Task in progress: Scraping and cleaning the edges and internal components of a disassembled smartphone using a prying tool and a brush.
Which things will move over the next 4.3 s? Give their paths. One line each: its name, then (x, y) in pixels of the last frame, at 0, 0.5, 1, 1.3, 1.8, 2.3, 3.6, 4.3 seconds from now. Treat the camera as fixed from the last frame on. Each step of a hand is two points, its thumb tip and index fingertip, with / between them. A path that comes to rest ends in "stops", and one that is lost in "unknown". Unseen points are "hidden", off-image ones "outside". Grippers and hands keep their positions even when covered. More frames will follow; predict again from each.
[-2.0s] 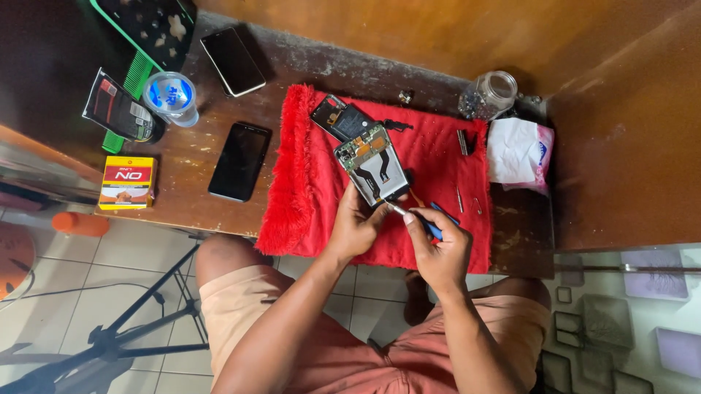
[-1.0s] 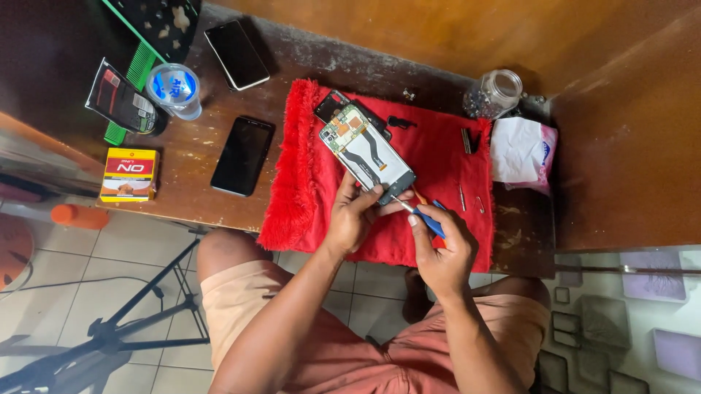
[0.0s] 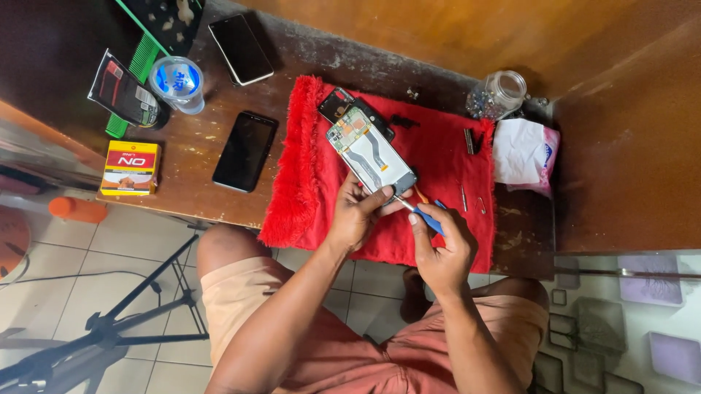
disassembled smartphone with exposed flex cables: (371, 153) (370, 153) (369, 154) (371, 162) (329, 138) (322, 118) (414, 214) (414, 215)
blue-handled prying tool: (423, 216) (427, 217) (442, 210) (449, 207) (467, 179) (471, 193) (462, 179) (460, 179)
left hand: (398, 188)/(381, 170) (400, 189)/(382, 171) (391, 185)/(379, 169) (397, 196)/(393, 173) (360, 169)/(334, 144) (330, 150)/(314, 116) (415, 210)/(412, 165) (416, 214)/(414, 169)
right hand: (413, 213)/(419, 208) (417, 213)/(435, 205) (438, 210)/(443, 201) (450, 204)/(452, 199) (482, 175)/(475, 175) (488, 189)/(478, 187) (470, 176)/(466, 174) (467, 175)/(463, 175)

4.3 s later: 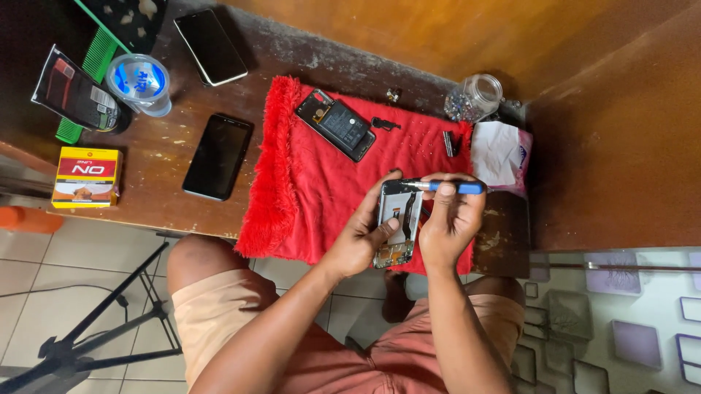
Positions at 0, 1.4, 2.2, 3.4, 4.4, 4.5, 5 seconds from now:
disassembled smartphone with exposed flex cables: (398, 223) (381, 199) (377, 197) (378, 199) (377, 197) (378, 198) (368, 205)
blue-handled prying tool: (444, 187) (416, 195) (406, 198) (407, 202) (410, 202) (412, 202) (440, 195)
left hand: (400, 222)/(397, 176) (386, 210)/(382, 166) (376, 206)/(376, 174) (379, 212)/(381, 172) (379, 209)/(384, 170) (379, 208)/(385, 171) (366, 201)/(348, 155)
right hand: (451, 183)/(447, 182) (425, 201)/(429, 182) (406, 206)/(417, 205) (399, 204)/(411, 198) (410, 203)/(413, 212) (411, 202)/(415, 216) (440, 195)/(441, 192)

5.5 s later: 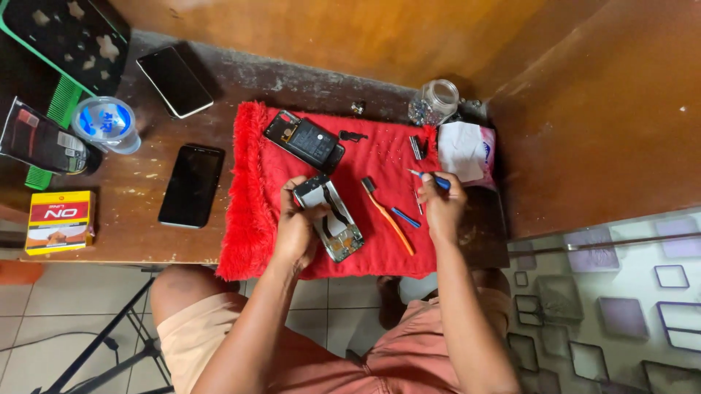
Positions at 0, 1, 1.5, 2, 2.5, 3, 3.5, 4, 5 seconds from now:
disassembled smartphone with exposed flex cables: (329, 217) (344, 225) (343, 228) (345, 229) (348, 230) (351, 231) (348, 230) (347, 230) (337, 220)
blue-handled prying tool: (430, 178) (391, 203) (383, 206) (375, 208) (372, 209) (378, 210) (378, 217) (370, 219) (365, 226)
left hand: (327, 208)/(302, 178) (357, 198)/(350, 181) (350, 195)/(347, 186) (339, 188)/(340, 182) (340, 189)/(342, 184) (343, 193)/(343, 185) (354, 217)/(343, 172) (355, 206)/(350, 177) (350, 207)/(349, 183)
right hand: (427, 176)/(430, 175) (393, 201)/(393, 197) (380, 206)/(383, 201) (373, 209)/(377, 202) (374, 209)/(371, 205) (376, 214)/(381, 204) (376, 216)/(381, 208) (364, 218)/(372, 211) (357, 224)/(368, 217)

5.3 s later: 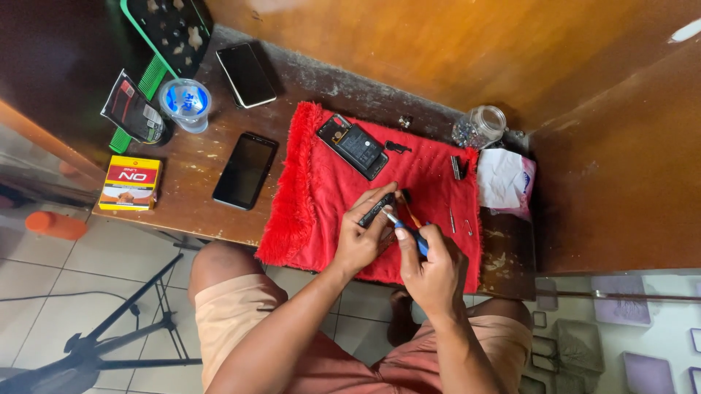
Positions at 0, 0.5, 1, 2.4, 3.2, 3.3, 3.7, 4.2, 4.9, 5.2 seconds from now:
blue-handled prying tool: (406, 231) (410, 229) (407, 230) (407, 229) (438, 217) (459, 208) (449, 189) (447, 191) (390, 208) (386, 207)
left hand: (394, 207)/(397, 184) (391, 208)/(396, 185) (392, 208)/(396, 185) (393, 206)/(399, 189) (376, 194)/(370, 169) (372, 192)/(362, 164) (333, 174)/(361, 171) (344, 176)/(366, 173) (319, 179)/(369, 172) (322, 178)/(370, 172)
right hand: (400, 232)/(415, 241) (399, 231)/(418, 218) (399, 234)/(413, 239) (406, 233)/(410, 226) (440, 220)/(439, 215) (457, 208)/(460, 205) (445, 186)/(449, 184) (447, 191)/(450, 186) (386, 209)/(389, 204) (379, 209)/(383, 202)

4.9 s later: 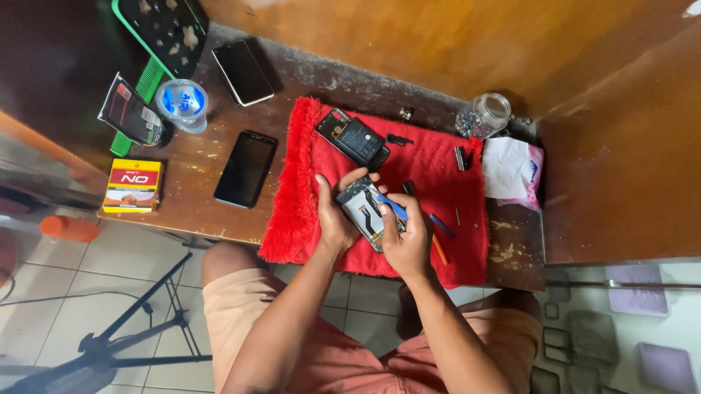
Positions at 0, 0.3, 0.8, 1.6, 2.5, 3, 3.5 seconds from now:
disassembled smartphone with exposed flex cables: (370, 213) (368, 213) (366, 212) (370, 219) (375, 220) (382, 224) (380, 219)
blue-handled prying tool: (388, 204) (383, 202) (378, 201) (388, 201) (397, 203) (408, 199) (409, 198)
left hand: (316, 176)/(367, 167) (320, 176)/(368, 168) (322, 175)/(370, 167) (372, 184)/(368, 173) (376, 186)/(375, 182) (383, 193)/(383, 188) (379, 192)/(376, 174)
right hand: (384, 205)/(387, 199) (377, 205)/(381, 198) (371, 203)/(374, 192) (381, 202)/(384, 193) (394, 206)/(394, 200) (402, 200)/(410, 194) (406, 201)/(410, 194)

